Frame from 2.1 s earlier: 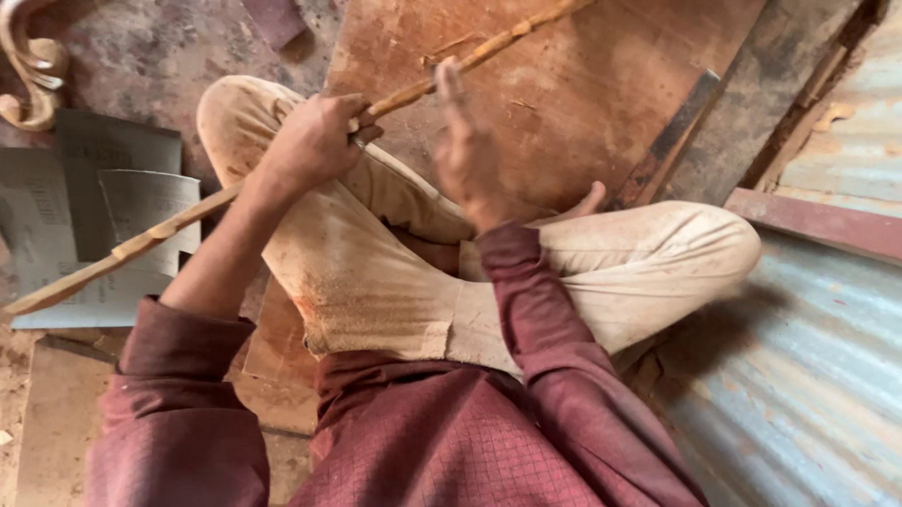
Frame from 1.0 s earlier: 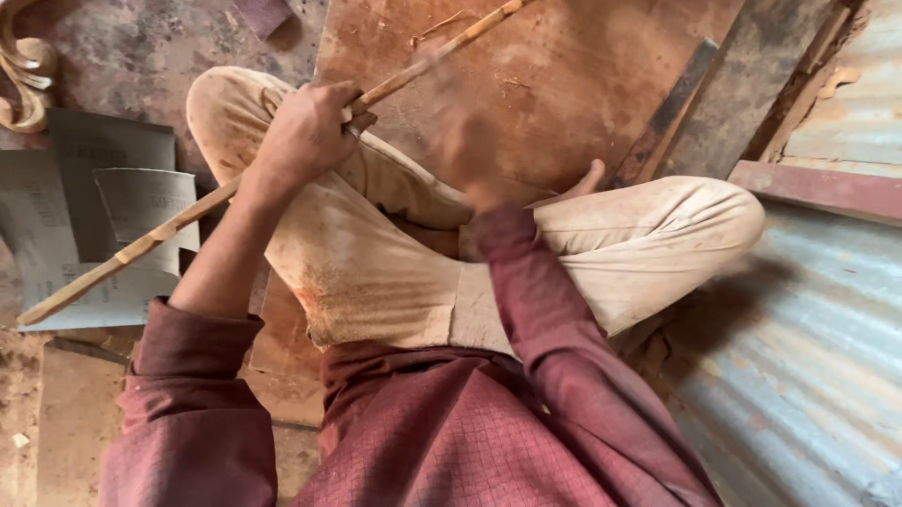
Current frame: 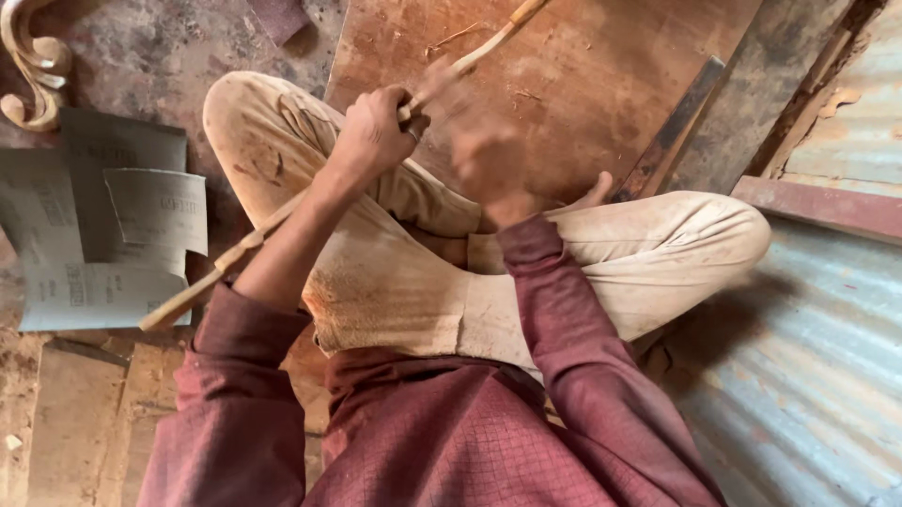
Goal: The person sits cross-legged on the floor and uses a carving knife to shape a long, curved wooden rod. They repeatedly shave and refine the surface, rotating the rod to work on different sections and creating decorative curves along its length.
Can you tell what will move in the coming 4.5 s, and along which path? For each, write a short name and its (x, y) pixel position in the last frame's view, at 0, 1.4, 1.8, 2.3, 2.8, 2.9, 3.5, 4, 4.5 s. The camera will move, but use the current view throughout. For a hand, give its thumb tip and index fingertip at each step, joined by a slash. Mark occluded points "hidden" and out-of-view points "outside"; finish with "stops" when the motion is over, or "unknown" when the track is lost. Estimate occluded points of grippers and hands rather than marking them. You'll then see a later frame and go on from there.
long carved wooden rod: (359, 146) (366, 154) (370, 151) (368, 149) (365, 149) (361, 138) (317, 148) hidden hidden
dark folded sandpaper strip: hidden hidden hidden hidden hidden (411, 121) (463, 62) (463, 112) (462, 167)
left hand: (418, 113)/(408, 106) (421, 122)/(406, 83) (428, 120)/(419, 112) (425, 121)/(417, 115) (417, 115)/(411, 109) (416, 113)/(411, 107) (370, 131)/(363, 127) (427, 72)/(411, 65) unknown
right hand: (471, 110)/(447, 71) (485, 112)/(451, 70) (494, 92)/(475, 39) (494, 89)/(481, 31) (484, 105)/(466, 61) (475, 112)/(454, 72) (477, 98)/(460, 61) (475, 132)/(461, 103) (456, 146)/(471, 101)

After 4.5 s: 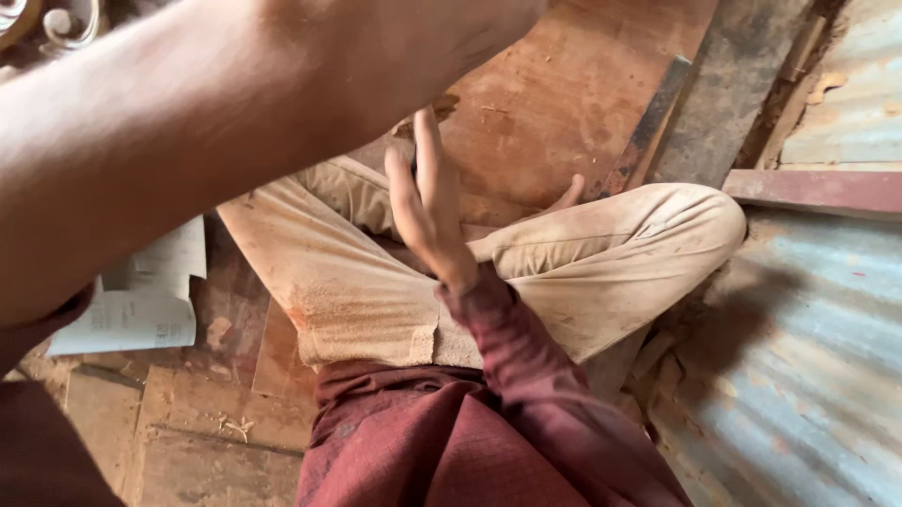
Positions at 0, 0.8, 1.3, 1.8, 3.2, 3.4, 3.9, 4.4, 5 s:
long carved wooden rod: hidden (397, 96) (397, 71) (385, 84) (374, 36) (379, 61) (393, 39) (359, 42) (222, 143)
dark folded sandpaper strip: (406, 146) (395, 135) (411, 76) hidden (444, 63) (438, 72) (428, 89) (418, 104) (418, 117)
right hand: (393, 124)/(407, 79) (411, 163)/(413, 116) (418, 102)/(421, 58) (413, 113)/(406, 73) (450, 125)/(441, 72) (396, 117)/(395, 69) (394, 117)/(406, 51) (437, 154)/(438, 100) (415, 136)/(398, 71)

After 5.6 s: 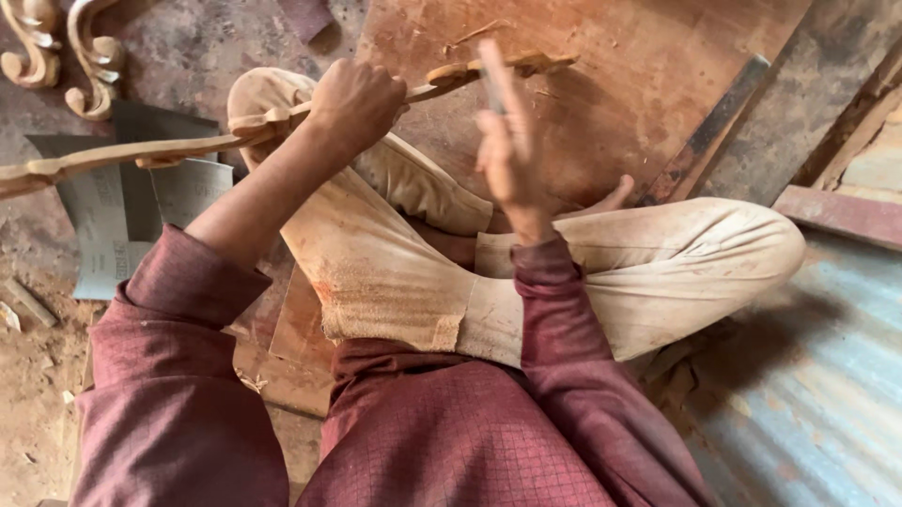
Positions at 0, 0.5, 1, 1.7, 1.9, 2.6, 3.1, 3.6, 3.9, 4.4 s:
dark folded sandpaper strip: (493, 87) (456, 63) (453, 61) (446, 40) (440, 60) (429, 64) (440, 85) (461, 88) (460, 98) (451, 105)
left hand: (403, 108)/(376, 105) (402, 105)/(383, 110) (403, 108)/(379, 109) (400, 101)/(389, 106) (410, 103)/(384, 107) (416, 110)/(392, 108) (416, 107)/(393, 109) (404, 110)/(389, 117) (407, 108)/(394, 110) (411, 129)/(391, 117)
right hand: (494, 100)/(504, 38) (455, 105)/(445, 41) (460, 94)/(444, 29) (466, 102)/(435, 36) (466, 101)/(431, 39) (459, 102)/(423, 52) (458, 104)/(422, 56) (477, 116)/(436, 54) (475, 124)/(437, 65) (467, 123)/(434, 58)

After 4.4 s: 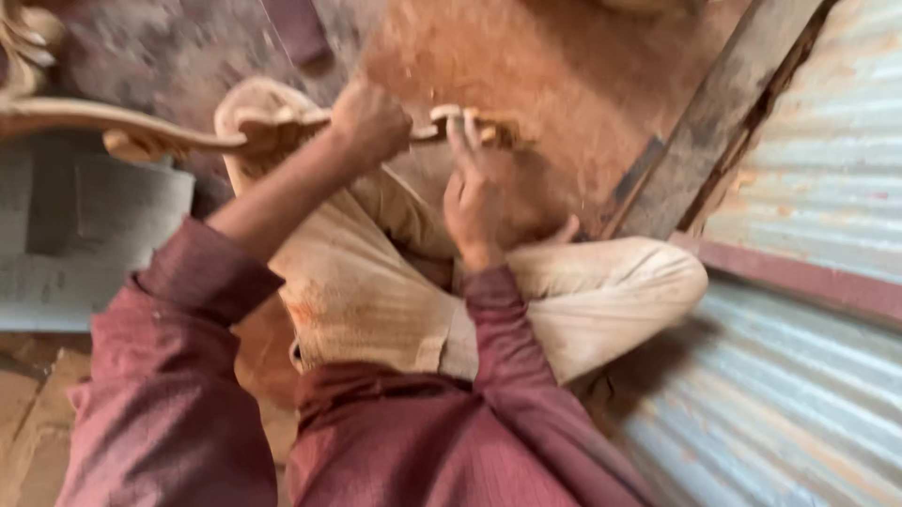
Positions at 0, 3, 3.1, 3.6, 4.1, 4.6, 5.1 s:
long carved wooden rod: (282, 130) hidden (496, 87) (527, 28) (537, 23) (496, 90) (530, 36)
right hand: (471, 154)/(457, 98) (473, 154)/(480, 128) (472, 151)/(472, 125) (449, 165)/(437, 128) (464, 170)/(452, 128) (466, 172)/(453, 126) (472, 179)/(454, 135)

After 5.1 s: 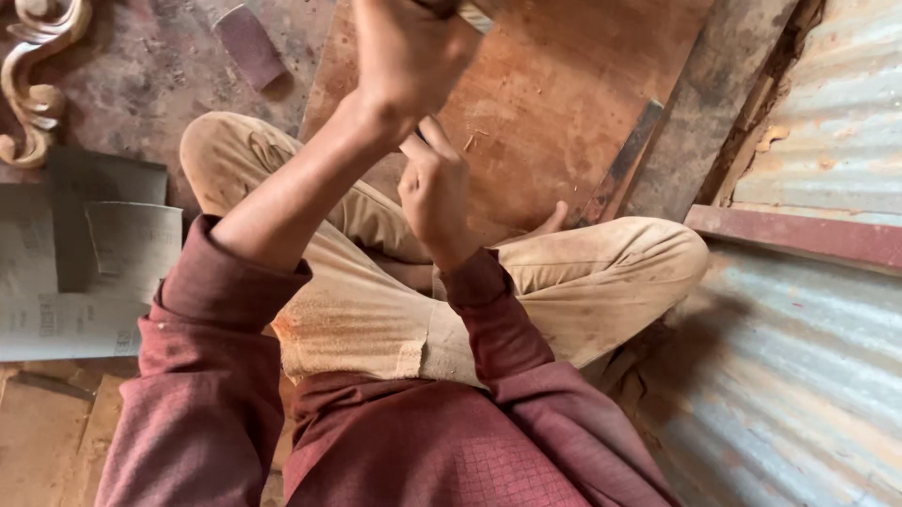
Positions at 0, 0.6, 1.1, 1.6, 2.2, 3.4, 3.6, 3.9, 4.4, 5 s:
long carved wooden rod: (437, 11) (484, 29) (474, 31) (467, 12) (471, 14) (414, 46) (450, 13) (436, 9) (439, 21) (431, 84)
dark folded sandpaper strip: (420, 137) (426, 157) (428, 183) (439, 167) (440, 166) (399, 169) (425, 138) (417, 139) (414, 160) (417, 154)
left hand: (469, 3)/(447, 33) (528, 10)/(498, 26) outside/(493, 24) outside/(487, 10) outside/(471, 20) outside outside outside/(445, 4) outside/(445, 28) outside/(468, 27)
right hand: (424, 169)/(395, 129) (420, 178)/(404, 145) (454, 211)/(431, 177) (437, 174)/(421, 145) (440, 165)/(421, 135) (420, 208)/(390, 162) (425, 171)/(404, 129) (418, 176)/(397, 134) (412, 165)/(394, 133) (442, 199)/(424, 162)

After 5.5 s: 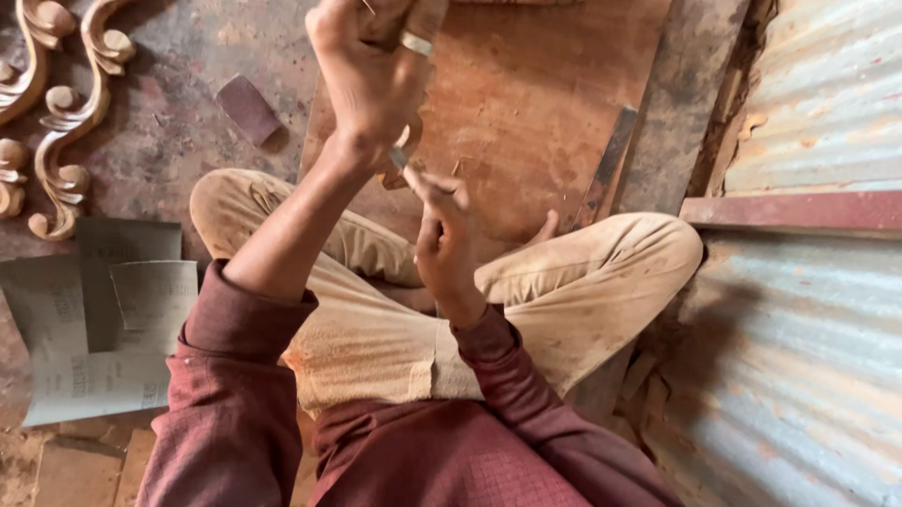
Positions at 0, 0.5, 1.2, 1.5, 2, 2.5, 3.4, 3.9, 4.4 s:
long carved wooden rod: (388, 31) (377, 42) (364, 81) (363, 84) (237, 167) (224, 246) (265, 229) stops
dark folded sandpaper strip: (403, 162) (411, 160) (387, 182) (393, 174) (432, 165) (412, 178) (417, 178) stops
left hand: outside/(405, 30) outside/(394, 19) (388, 0)/(373, 6) (377, 30)/(354, 5) (163, 137)/(181, 140) (213, 228)/(218, 225) (387, 241)/(362, 213) (389, 237)/(375, 215) (380, 222)/(373, 212)
right hand: (428, 180)/(403, 151) (417, 184)/(394, 160) (419, 205)/(391, 171) (411, 201)/(384, 167) (420, 211)/(439, 166) (400, 221)/(416, 169) (400, 209)/(416, 161) (416, 191)/(422, 155) (416, 192)/(422, 162)

